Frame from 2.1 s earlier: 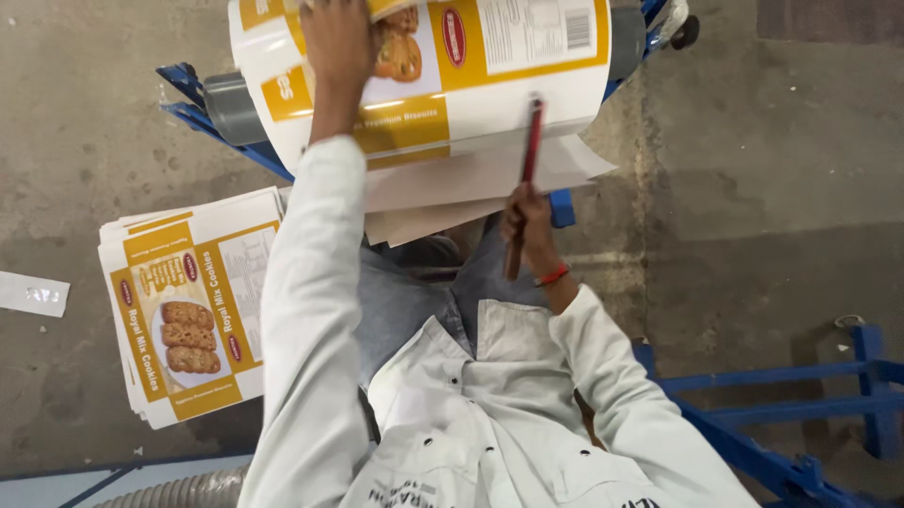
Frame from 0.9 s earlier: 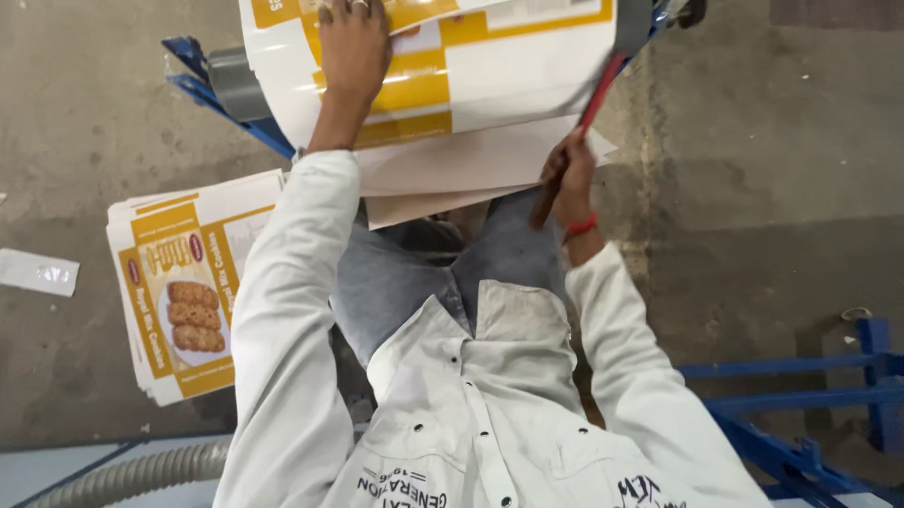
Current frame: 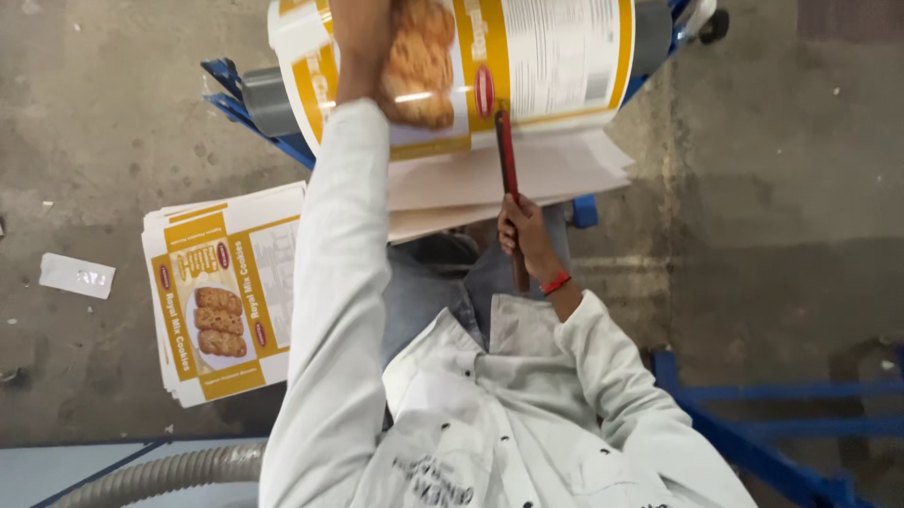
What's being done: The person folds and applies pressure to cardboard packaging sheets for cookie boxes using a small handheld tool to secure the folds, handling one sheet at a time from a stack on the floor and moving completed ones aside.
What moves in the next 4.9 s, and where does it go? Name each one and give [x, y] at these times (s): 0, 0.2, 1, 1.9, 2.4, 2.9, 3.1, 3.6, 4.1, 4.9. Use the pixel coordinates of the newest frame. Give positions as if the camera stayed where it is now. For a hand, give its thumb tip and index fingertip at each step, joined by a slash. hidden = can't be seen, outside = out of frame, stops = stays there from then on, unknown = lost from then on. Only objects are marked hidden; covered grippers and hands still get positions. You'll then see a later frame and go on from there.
red-bladed knife with wooden handle: [510, 198] [552, 180] [487, 230] [488, 409] stops
bunch of printed cookie-box sheets: [326, 20] [311, 21] [456, 25] [461, 134] [470, 179] [421, 153] [414, 176] [433, 176] [402, 193] [376, 202]
roll of printed cookie-box sheets: [452, 68] [444, 74] [613, 122] stops
left hand: [393, 25]/[383, 10] [389, 17]/outside [392, 61]/[395, 58] [419, 286]/[424, 251] [317, 228]/[316, 229] [296, 318]/[344, 238] [365, 302]/[383, 267] [400, 300]/[390, 280] [356, 298]/[341, 282] [212, 379]/[224, 373]
right hand: [508, 200]/[508, 220] [546, 176]/[541, 195] [496, 238]/[494, 234] [597, 185]/[588, 179] [609, 234]/[598, 211] [562, 221]/[551, 205] [519, 254]/[512, 238] [586, 109]/[568, 107] [576, 74]/[562, 69] [550, 272]/[534, 261]

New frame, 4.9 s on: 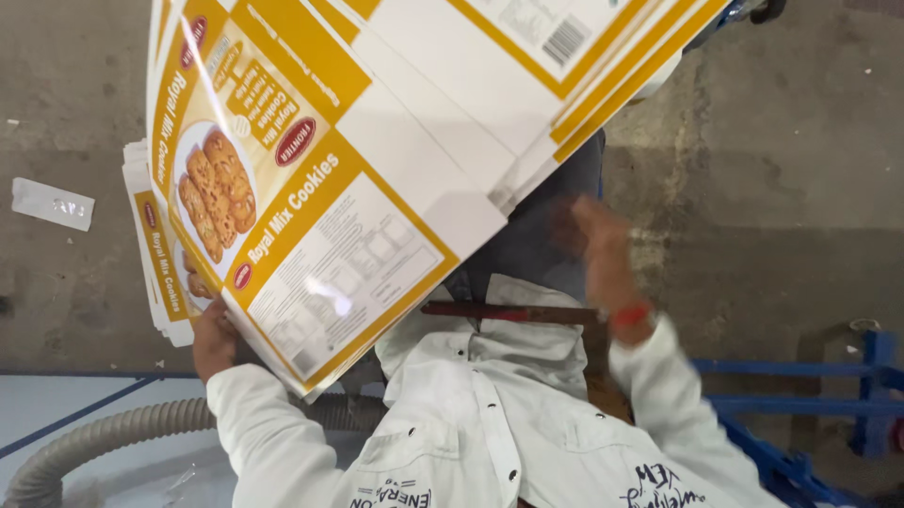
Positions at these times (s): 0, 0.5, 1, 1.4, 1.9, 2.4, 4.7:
bunch of printed cookie-box sheets: [395, 134] [405, 101] [494, 124] [609, 69] [603, 75] [478, 58] [444, 107]
left hand: [220, 294]/[232, 291] [248, 266]/[261, 276] [173, 179]/[181, 179] [266, 75]/[266, 68] [322, 133]/[321, 131] [349, 117]/[321, 106] [463, 191]/[470, 184]
right hand: [578, 207]/[561, 197] [586, 60]/[596, 44] [756, 170]/[737, 143] outside unknown

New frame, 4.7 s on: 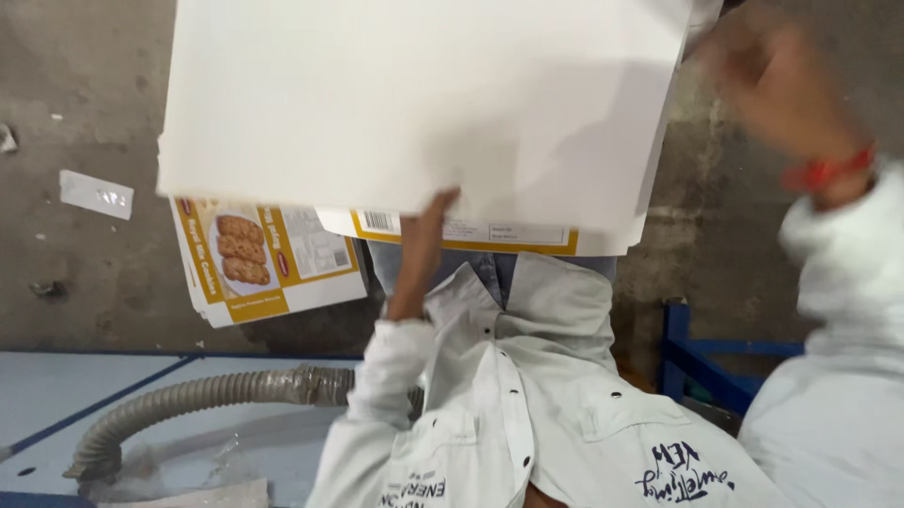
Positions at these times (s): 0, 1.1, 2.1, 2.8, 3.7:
bunch of printed cookie-box sheets: [424, 113] [450, 113] [519, 44] [459, 44] outside
left hand: [449, 198]/[457, 190] [279, 143]/[255, 147] [331, 44]/[330, 49] [258, 71]/[236, 35] [471, 130]/[474, 106]

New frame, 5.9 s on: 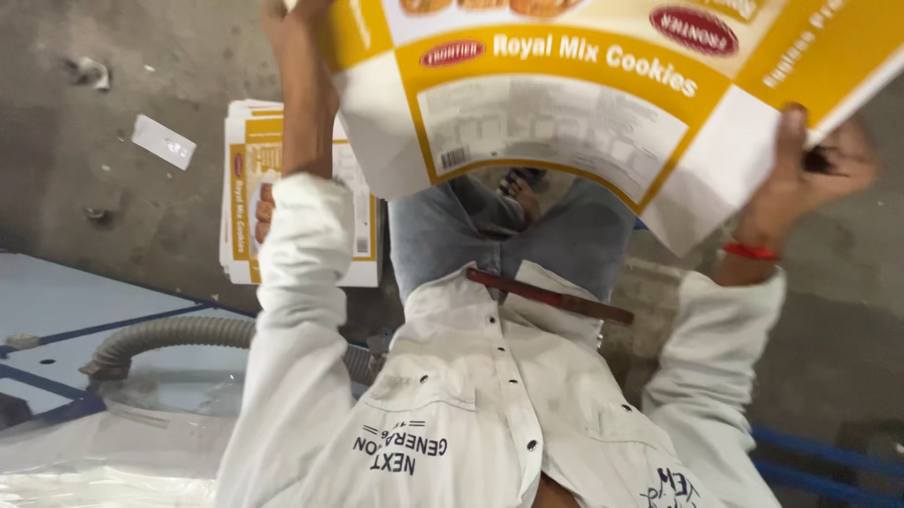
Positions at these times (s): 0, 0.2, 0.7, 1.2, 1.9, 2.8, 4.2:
red-bladed knife with wooden handle: [549, 296] [549, 296] [549, 296] [549, 296] [549, 296] [549, 296] [518, 296]
bunch of printed cookie-box sheets: [565, 71] [540, 83] [551, 70] [540, 97] [243, 197] [291, 233] [271, 190]
roll of printed cookie-box sheets: [712, 60] [712, 60] [712, 60] [712, 60] [712, 60] [712, 60] [546, 49]
left hand: [309, 8]/outside [318, 84]/[309, 62] [376, 143]/[372, 120] [392, 189]/[386, 187] [280, 273]/[283, 279] [300, 281]/[302, 288] outside
right hand: [794, 115]/[815, 114] [765, 135]/[810, 108] [698, 174]/[726, 142] [694, 162]/[711, 161] [236, 144]/[225, 113] [513, 261]/[523, 265] [526, 326]/[539, 310]

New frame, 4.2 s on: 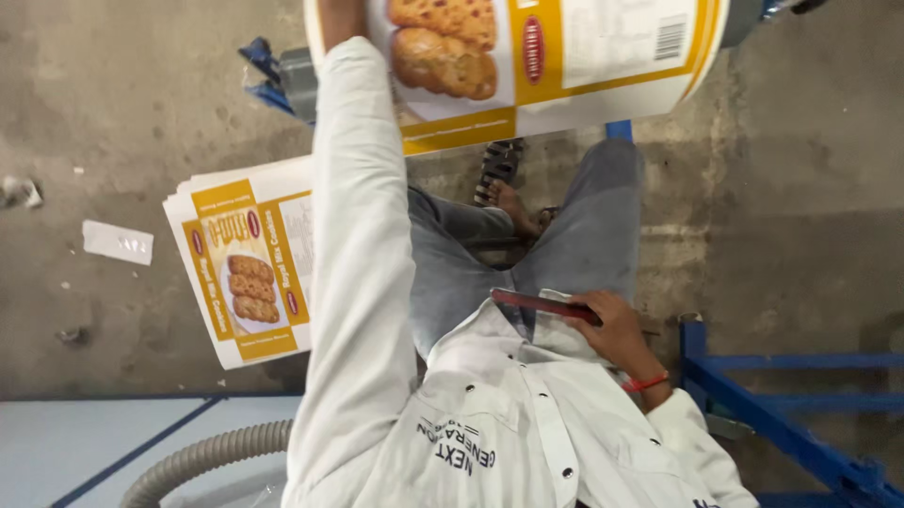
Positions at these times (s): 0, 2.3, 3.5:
red-bladed knife with wooden handle: [562, 309] [646, 111] [580, 104]
bunch of printed cookie-box sheets: hidden outside [510, 10]
left hand: [403, 9]/outside [499, 18]/outside [516, 11]/outside
right hand: [567, 328]/[575, 309] [644, 109]/[633, 116] [602, 65]/[592, 64]

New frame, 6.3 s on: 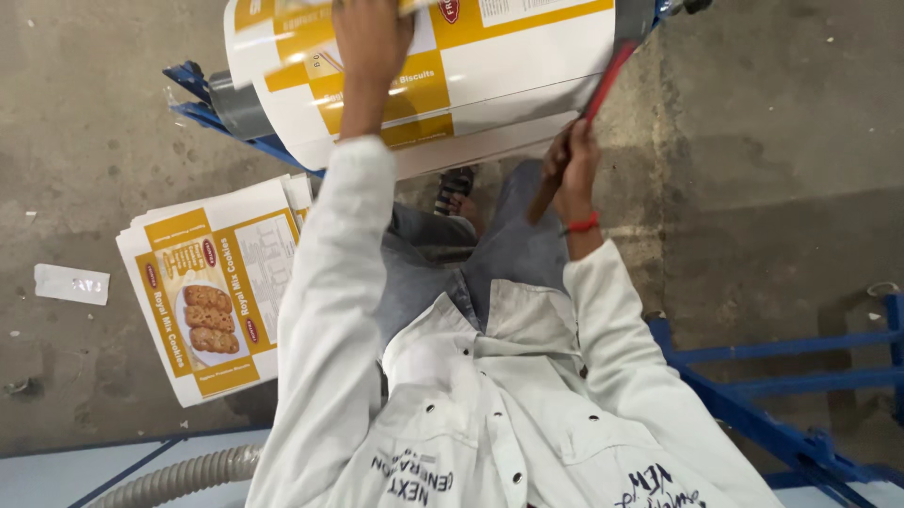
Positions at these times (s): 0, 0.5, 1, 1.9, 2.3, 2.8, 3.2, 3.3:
red-bladed knife with wooden handle: [581, 131] [488, 162] [516, 335] [509, 342] stops
bunch of printed cookie-box sheets: hidden [448, 56] [440, 81] [475, 138] [416, 152] [329, 215] [340, 201] [414, 180]
right hand: [581, 124]/[567, 136] [486, 122]/[475, 142] [525, 328]/[517, 311] [611, 207]/[605, 187] [556, 215]/[565, 205] [510, 182]/[487, 179] [493, 58]/[501, 46] [531, 179]/[541, 163]

